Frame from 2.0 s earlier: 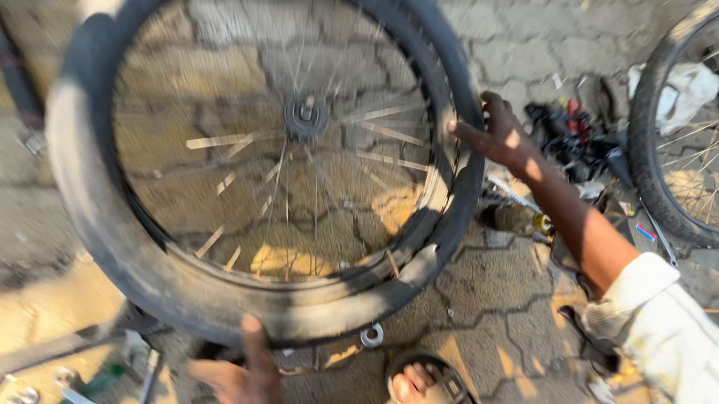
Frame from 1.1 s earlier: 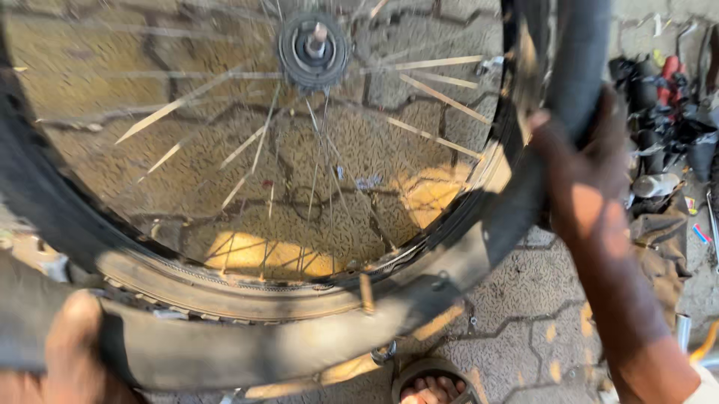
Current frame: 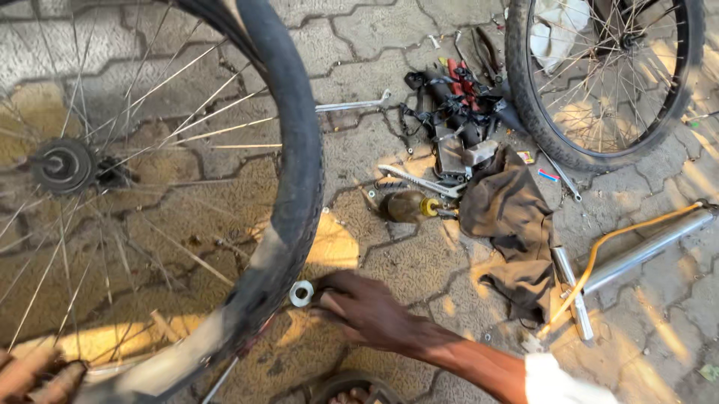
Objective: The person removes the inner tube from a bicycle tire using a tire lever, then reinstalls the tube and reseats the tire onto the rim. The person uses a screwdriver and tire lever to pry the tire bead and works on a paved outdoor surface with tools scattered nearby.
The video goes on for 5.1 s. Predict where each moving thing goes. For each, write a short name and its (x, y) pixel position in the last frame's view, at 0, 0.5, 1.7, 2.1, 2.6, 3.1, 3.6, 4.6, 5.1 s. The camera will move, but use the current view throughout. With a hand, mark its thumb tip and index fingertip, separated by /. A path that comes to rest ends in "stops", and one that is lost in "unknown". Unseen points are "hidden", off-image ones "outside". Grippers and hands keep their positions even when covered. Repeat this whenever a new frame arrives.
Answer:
black rubber inner tube: (191, 353) (182, 300) (156, 259) (166, 246) (180, 245) (183, 237) (177, 252) (65, 358) (69, 354)
spoked bicycle wheel with tire: (63, 166) (49, 156) outside stops
long yellow screwdriver with green handle: hidden hidden outside outside outside outside outside (104, 183) (112, 195)
left hand: (114, 323)/(97, 276) (165, 353)/(130, 302) (137, 282)/(109, 284) (142, 265)/(119, 267) (150, 257)/(140, 265) (149, 246)/(144, 254) (141, 259)/(128, 268) (164, 286)/(143, 268) (166, 281)/(145, 268)
right hand: (322, 311)/(316, 296) (543, 135)/(546, 137) (275, 307)/(269, 282) (210, 397)/(201, 396) outside (242, 348)/(240, 325) outside (151, 220)/(154, 218) (153, 220)/(157, 215)

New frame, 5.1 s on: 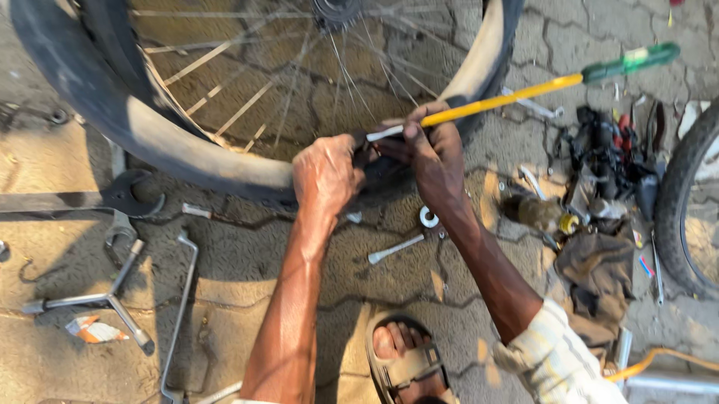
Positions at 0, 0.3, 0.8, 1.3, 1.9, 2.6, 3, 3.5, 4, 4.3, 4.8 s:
black rubber inner tube: (264, 177) (263, 179) (263, 178) (264, 182) (265, 179) (268, 171) (268, 168) (268, 168) (267, 162) stops
long yellow screwdriver with green handle: (528, 93) (532, 93) (546, 89) (553, 85) (571, 106) (586, 103) (585, 96) (587, 98) (593, 91) (593, 96) (590, 99)
left hand: (358, 172)/(351, 152) (356, 171)/(353, 149) (356, 173)/(349, 154) (355, 175)/(347, 158) (356, 171)/(343, 159) (359, 166)/(349, 153) (359, 168)/(350, 151) (355, 160)/(344, 152) stops
right hand: (412, 123)/(413, 121) (408, 126)/(410, 122) (403, 132)/(410, 125) (399, 135)/(406, 127) (393, 137)/(402, 131) (400, 135)/(412, 127) (398, 135)/(411, 127) stops

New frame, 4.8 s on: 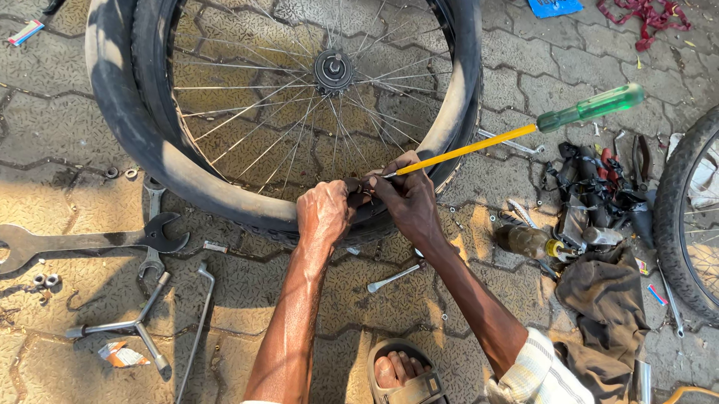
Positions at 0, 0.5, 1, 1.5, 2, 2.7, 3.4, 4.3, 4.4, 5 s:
black rubber inner tube: (273, 212) (273, 212) (273, 213) (272, 213) (273, 214) (272, 212) (272, 210) (329, 215) (306, 212) (302, 216)
long yellow screwdriver with green handle: (511, 135) (509, 135) (512, 135) (509, 136) (508, 138) (505, 137) (503, 137) (508, 138) (507, 138) (508, 149)
left hand: (349, 205)/(340, 198) (351, 206)/(341, 199) (350, 207)/(340, 199) (349, 207)/(343, 196) (346, 213)/(340, 200) (347, 213)/(338, 206) (347, 213)/(340, 201) (282, 166)/(241, 156) (246, 155)/(184, 160) (221, 118)/(156, 77)
right hand: (376, 181)/(387, 174) (376, 179)/(389, 174) (373, 179)/(385, 175) (373, 180)/(386, 175) (374, 181)/(385, 175) (374, 182)/(383, 177) (370, 181)/(383, 176) (377, 184)/(385, 178) (377, 184)/(386, 178) (390, 186)/(398, 182)

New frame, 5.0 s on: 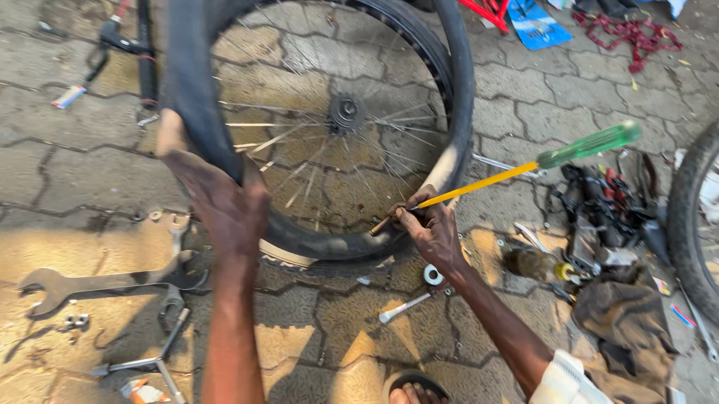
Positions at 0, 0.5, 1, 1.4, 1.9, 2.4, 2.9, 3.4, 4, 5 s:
black rubber inner tube: (315, 244) (316, 240) (285, 225) (288, 230) (286, 230) (283, 230) (285, 233) (285, 239) (280, 243) (278, 243)
long yellow screwdriver with green handle: (517, 172) (502, 194) (412, 239) (400, 268) (427, 313) stops
small oil bottle with yellow cap: (539, 266) (539, 266) (539, 266) (539, 266) (539, 266) (536, 276) (547, 182) (535, 182) stops
left hand: (238, 154)/(179, 122) (241, 168)/(191, 145) (379, 212)/(355, 214) (367, 204)/(353, 209) (373, 206)/(354, 210) (370, 209)/(350, 210) (372, 211)/(355, 210) (363, 218)/(356, 210) (357, 216)/(346, 209) (350, 223)/(348, 207)
right hand: (401, 211)/(408, 207) (417, 233)/(421, 227) (422, 319)/(424, 309) (436, 337)/(443, 332) (610, 245)/(604, 240) (541, 292)/(529, 253) (530, 196)/(551, 184) (463, 238)/(468, 236) (359, 203)/(353, 195) (359, 207)/(355, 199)

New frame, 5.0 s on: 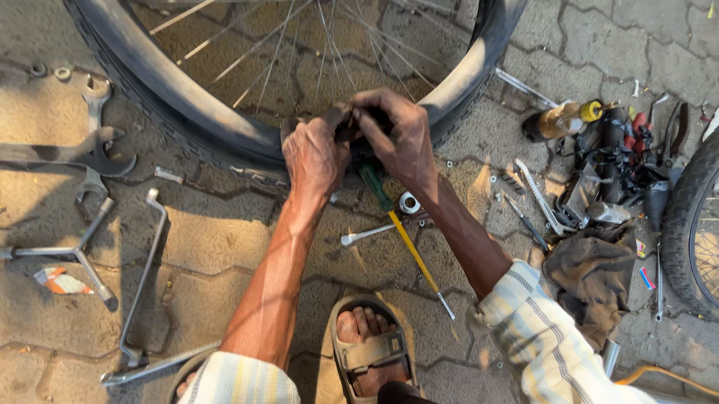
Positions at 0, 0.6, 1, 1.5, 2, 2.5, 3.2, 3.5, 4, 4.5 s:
black rubber inner tube: (258, 138) (263, 137) (263, 128) (288, 137) (296, 140) (298, 140) (300, 141) (290, 140) (294, 155) (312, 152)
left hand: (347, 132)/(348, 111) (359, 130)/(356, 115) (355, 135)/(353, 127) (177, 34)/(92, 8) outside outside outside/(217, 28) outside outside/(152, 10) (295, 66)/(268, 55)
right hand: (363, 113)/(360, 101) (367, 116)/(366, 105) (365, 116)/(363, 104) (363, 118)/(361, 105) (367, 121)/(365, 110) (365, 122)/(365, 110) (363, 120)/(364, 108) (356, 126)/(358, 112) (382, 123)/(379, 109) (384, 119)/(381, 108)

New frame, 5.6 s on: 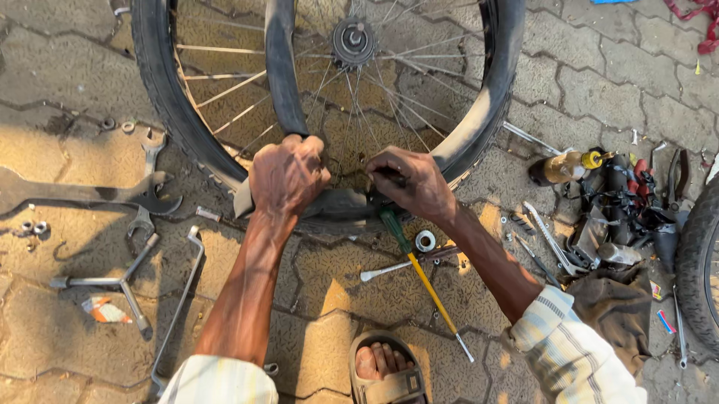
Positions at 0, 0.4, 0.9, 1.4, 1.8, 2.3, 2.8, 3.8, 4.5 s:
left hand: (320, 163)/(305, 163) (320, 166)/(305, 156) (294, 132)/(277, 109) (285, 104)/(258, 126) (260, 122)/(257, 125) (262, 119)/(233, 95) (290, 115)/(269, 117) (295, 120)/(279, 127) outside
right hand: (373, 176)/(372, 167) (371, 180)/(368, 169) (374, 181)/(372, 170) (372, 183)/(371, 172) (363, 189)/(362, 176) (365, 195)/(362, 180) (362, 194)/(360, 181) (362, 195)/(360, 180) (446, 243)/(447, 236)

